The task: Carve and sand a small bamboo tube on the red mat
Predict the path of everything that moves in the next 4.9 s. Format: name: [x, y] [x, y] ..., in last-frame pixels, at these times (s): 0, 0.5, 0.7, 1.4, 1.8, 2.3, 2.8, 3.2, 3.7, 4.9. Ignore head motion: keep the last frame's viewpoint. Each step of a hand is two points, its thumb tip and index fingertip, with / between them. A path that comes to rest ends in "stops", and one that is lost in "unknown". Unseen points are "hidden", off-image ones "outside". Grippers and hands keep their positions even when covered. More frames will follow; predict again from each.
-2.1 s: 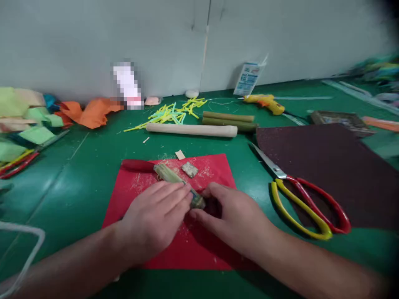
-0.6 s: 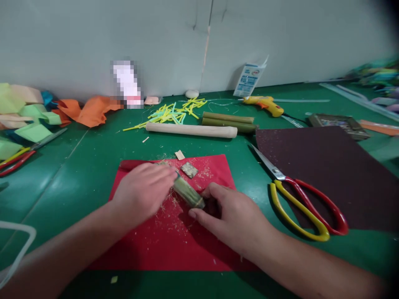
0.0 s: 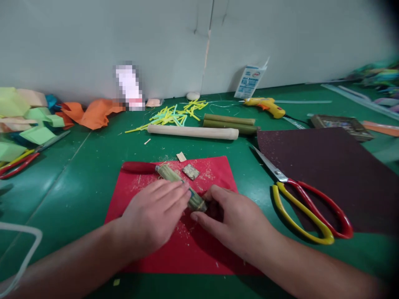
dark blue flat sanding tool: [190, 192] [177, 175] [194, 194] [179, 177] [172, 171] [184, 182] [182, 186] [185, 186] [178, 176] [173, 167]
left hand: [173, 198]/[187, 189] [173, 192]/[184, 184] [176, 200]/[190, 191] [170, 190]/[180, 180] [167, 182]/[176, 173] [170, 191]/[183, 182] [170, 193]/[183, 185] [177, 200]/[187, 190] [173, 183]/[180, 176] [172, 181]/[179, 172]

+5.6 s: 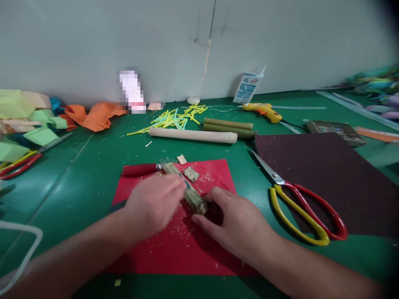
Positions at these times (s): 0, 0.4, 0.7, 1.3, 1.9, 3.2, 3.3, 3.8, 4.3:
short notched green bamboo tube: [188, 191] [182, 183] [182, 182] [182, 181] [185, 187] [185, 187] [186, 189] [186, 189] [185, 184]
dark blue flat sanding tool: [187, 186] [196, 200] [197, 200] [192, 194] [176, 172] [180, 177] [184, 182] [184, 182] [189, 191]
left hand: [178, 195]/[187, 187] [182, 204]/[192, 197] [182, 203]/[193, 196] [177, 198]/[190, 190] [174, 191]/[184, 181] [177, 193]/[188, 185] [177, 194]/[188, 184] [177, 195]/[187, 187] [175, 199]/[187, 189]

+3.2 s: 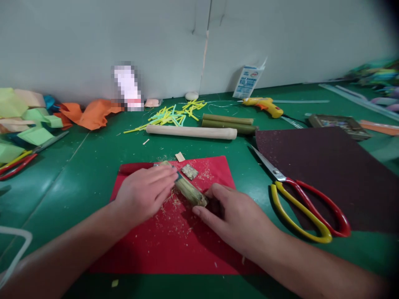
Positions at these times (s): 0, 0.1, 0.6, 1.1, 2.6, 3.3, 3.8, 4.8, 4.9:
dark blue flat sanding tool: [178, 176] [183, 181] [182, 181] [188, 190] [175, 172] [176, 175] [185, 184] [178, 174] [180, 176]

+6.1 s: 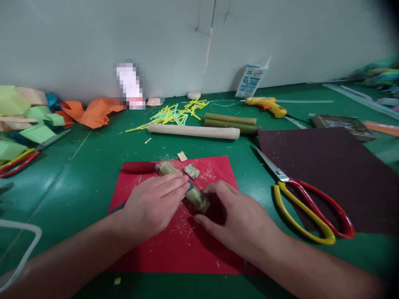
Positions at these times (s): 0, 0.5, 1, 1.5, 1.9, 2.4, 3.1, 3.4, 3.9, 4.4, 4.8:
short notched green bamboo tube: [190, 190] [181, 178] [191, 187] [181, 176] [181, 173] [188, 180] [188, 173] [191, 179] [185, 171] [193, 183] [194, 185]
dark blue flat sanding tool: [190, 185] [202, 195] [192, 181] [201, 191] [199, 187] [208, 198] [205, 188] [183, 164] [196, 185] [188, 170] [195, 180]
left hand: [180, 200]/[193, 189] [185, 203]/[199, 194] [184, 197]/[197, 185] [184, 204]/[199, 190] [185, 198]/[200, 185] [187, 209]/[203, 194] [188, 206]/[206, 192] [175, 183]/[189, 169] [180, 189]/[193, 179] [178, 181]/[189, 171] [182, 184]/[193, 175]
right hand: [202, 212]/[206, 197] [206, 207]/[212, 205] [205, 203]/[215, 207] [204, 205]/[214, 208] [206, 206]/[211, 200] [208, 205]/[210, 199] [207, 204]/[214, 202] [205, 203]/[212, 200] [206, 206]/[212, 201] stops

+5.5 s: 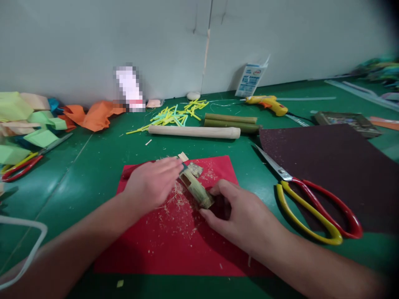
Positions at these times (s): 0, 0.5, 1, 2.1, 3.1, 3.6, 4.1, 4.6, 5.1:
short notched green bamboo tube: [192, 184] [193, 187] [192, 186] [192, 185] [183, 175] [191, 184] [194, 188] [191, 185] [194, 189]
dark blue flat sanding tool: [184, 167] [191, 181] [188, 175] [186, 172] [197, 189] [181, 165] [193, 182] [185, 172] [195, 182]
left hand: [178, 184]/[189, 173] [177, 184]/[189, 174] [177, 181]/[186, 172] [178, 185]/[188, 175] [181, 192]/[194, 182] [177, 183]/[187, 173] [178, 187]/[191, 178] [179, 188]/[189, 177] [183, 195]/[196, 185]

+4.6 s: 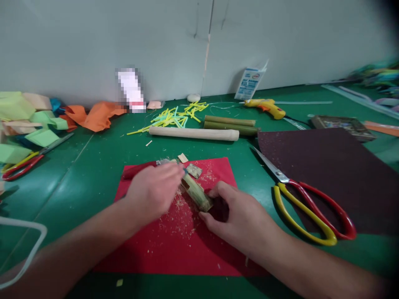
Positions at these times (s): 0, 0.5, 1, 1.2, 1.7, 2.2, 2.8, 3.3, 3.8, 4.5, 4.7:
short notched green bamboo tube: [191, 185] [194, 189] [193, 190] [190, 186] [184, 179] [191, 188] [190, 186] [182, 178] [188, 189] [192, 189] [190, 186]
dark blue flat sanding tool: [185, 172] [194, 182] [192, 185] [182, 169] [200, 197] [188, 177] [183, 171] [198, 194] [183, 176] [196, 188] [186, 172]
left hand: [178, 188]/[188, 177] [183, 194]/[196, 185] [176, 190]/[189, 180] [179, 188]/[189, 178] [182, 199]/[195, 190] [180, 192]/[191, 182] [179, 190]/[191, 180] [179, 196]/[193, 187] [176, 189]/[186, 181] [179, 195]/[193, 186] [180, 194]/[192, 184]

